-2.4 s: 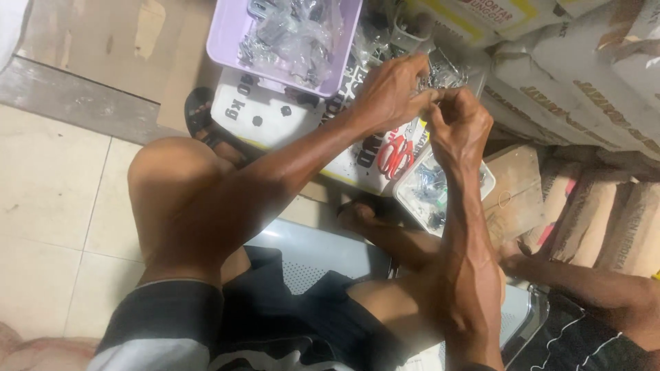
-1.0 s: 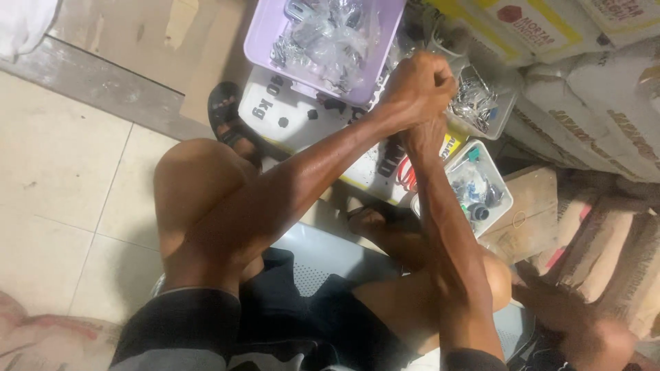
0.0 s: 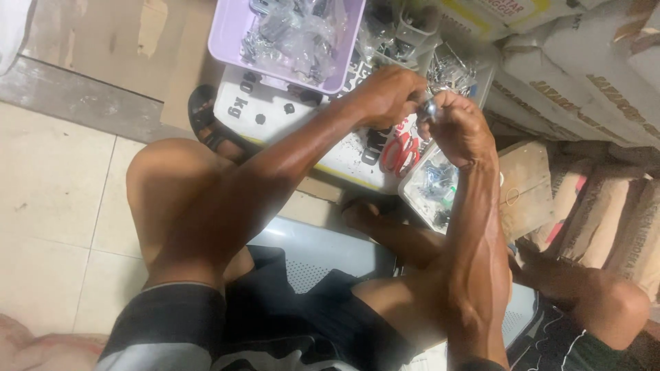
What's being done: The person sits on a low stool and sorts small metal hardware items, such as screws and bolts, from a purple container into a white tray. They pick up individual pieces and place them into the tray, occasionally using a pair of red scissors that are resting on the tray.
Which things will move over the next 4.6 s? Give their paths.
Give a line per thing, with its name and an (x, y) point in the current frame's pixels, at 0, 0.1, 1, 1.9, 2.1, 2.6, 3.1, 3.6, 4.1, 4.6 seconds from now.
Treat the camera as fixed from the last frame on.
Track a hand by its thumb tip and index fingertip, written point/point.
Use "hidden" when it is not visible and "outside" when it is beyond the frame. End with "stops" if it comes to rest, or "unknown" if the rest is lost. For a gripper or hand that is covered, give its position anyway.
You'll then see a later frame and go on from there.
small metal screw: (431, 107) (433, 98) (420, 100) hidden hidden hidden hidden hidden hidden hidden
left hand: (418, 108)/(412, 113) (413, 102)/(409, 108) (410, 98)/(412, 97) (387, 87)/(392, 103) (404, 60)/(410, 76) (405, 63)/(407, 75) (415, 102)/(404, 115) (424, 92)/(408, 110) (423, 96)/(422, 109) (395, 72)/(397, 95)
right hand: (438, 118)/(433, 117) (441, 106)/(443, 107) (428, 105)/(425, 100) (445, 173)/(451, 179) (434, 123)/(418, 99) (397, 103)/(397, 112) (438, 97)/(437, 97) (434, 98)/(435, 95) (430, 116)/(433, 116) (435, 159)/(449, 165)

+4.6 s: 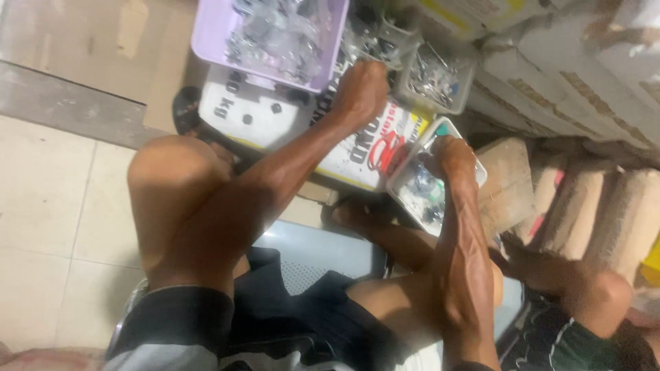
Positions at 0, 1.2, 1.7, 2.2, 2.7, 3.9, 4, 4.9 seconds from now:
small metal screw: hidden (421, 104) (398, 108) (402, 118) hidden hidden hidden hidden
small metal screw: hidden hidden hidden hidden hidden hidden (406, 96) (428, 96)
left hand: (381, 71)/(384, 94) (407, 109)/(406, 119) (387, 117)/(387, 125) (392, 106)/(393, 118) (376, 88)/(379, 98) (406, 70)/(403, 89) (395, 77)/(393, 92) (417, 104)/(415, 110)
right hand: (423, 156)/(436, 162) (429, 113)/(428, 108) (397, 118)/(397, 115) (405, 121)/(405, 118) (443, 167)/(431, 163) (398, 92)/(394, 99) (424, 103)/(416, 100) (425, 105)/(429, 95)

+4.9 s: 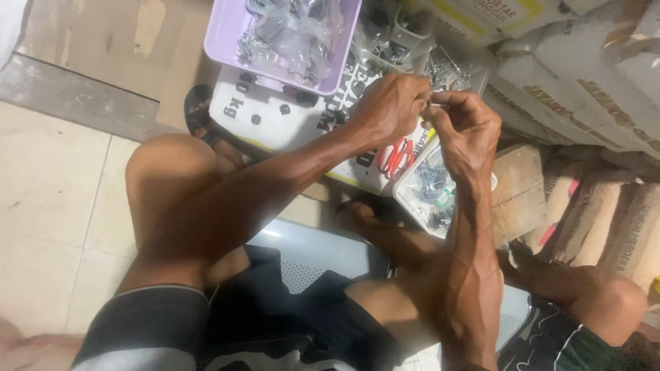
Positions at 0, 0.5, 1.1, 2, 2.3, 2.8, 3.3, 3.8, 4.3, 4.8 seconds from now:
left hand: (418, 108)/(416, 115) (407, 89)/(405, 99) (426, 5)/outside (410, 58)/(405, 75) (401, 104)/(400, 107) (399, 90)/(396, 109) (415, 89)/(403, 88) (384, 87)/(389, 82) (385, 77)/(393, 94) (386, 103)/(383, 106)
right hand: (426, 110)/(430, 100) (430, 127)/(435, 132) (407, 112)/(406, 107) (386, 120)/(392, 129) (400, 115)/(404, 106) (416, 100)/(420, 97) (409, 97)/(413, 97) (436, 150)/(439, 149) (395, 135)/(393, 134) (382, 117)/(377, 117)

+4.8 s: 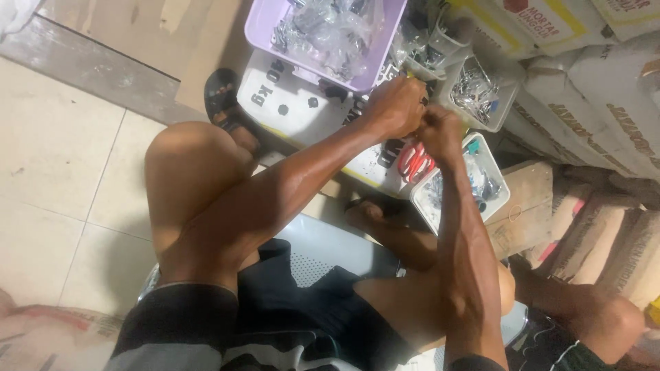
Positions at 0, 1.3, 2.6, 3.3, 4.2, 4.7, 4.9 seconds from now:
left hand: (421, 110)/(416, 112) (416, 86)/(418, 98) (422, 101)/(425, 113) (381, 119)/(383, 119) (405, 117)/(405, 117) (414, 110)/(419, 109) (412, 111)/(416, 112)
right hand: (413, 123)/(408, 122) (444, 110)/(433, 116) (433, 122)/(432, 114) (458, 177)/(477, 177) (453, 184)/(449, 179) (442, 130)/(440, 127) (438, 133)/(437, 128)

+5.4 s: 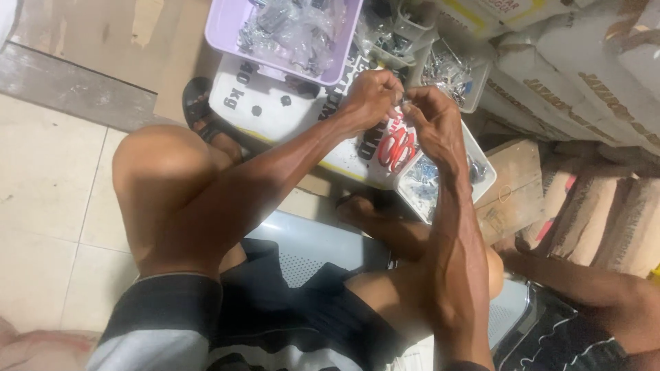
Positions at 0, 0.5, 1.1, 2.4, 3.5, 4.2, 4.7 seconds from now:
left hand: (398, 93)/(402, 91) (360, 105)/(360, 107) (363, 104)/(366, 93) (414, 104)/(418, 111) (403, 109)/(407, 107) (388, 109)/(383, 103) (389, 110)/(378, 112)
right hand: (401, 107)/(404, 96) (424, 131)/(430, 121) (419, 159)/(431, 160) (444, 124)/(455, 116) (410, 109)/(414, 101) (379, 129)/(383, 124) (394, 117)/(390, 112)

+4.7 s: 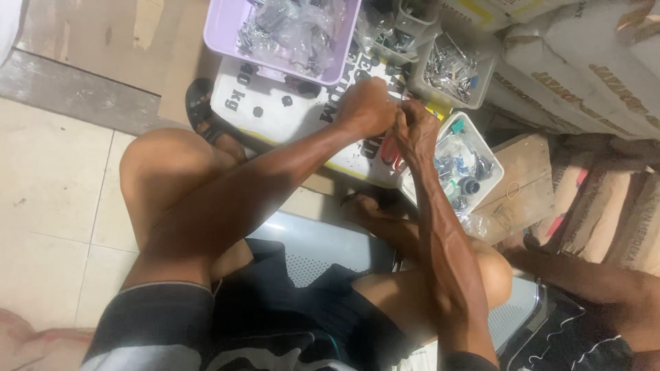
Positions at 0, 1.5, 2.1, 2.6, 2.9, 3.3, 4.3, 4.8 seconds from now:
small metal screw: hidden (427, 113) (416, 93) (405, 94) (402, 105) hidden hidden hidden
left hand: (392, 106)/(381, 109) (410, 89)/(412, 87) (401, 85)/(407, 89) (402, 92)/(404, 98) (396, 99)/(406, 104) (371, 119)/(374, 114) (367, 109)/(371, 104) (374, 101)/(379, 107)
right hand: (397, 113)/(394, 109) (432, 110)/(431, 116) (427, 99)/(420, 100) (405, 97)/(412, 87) (407, 100)/(408, 102) (439, 136)/(436, 129) (433, 173)/(423, 171) (396, 129)/(395, 120)

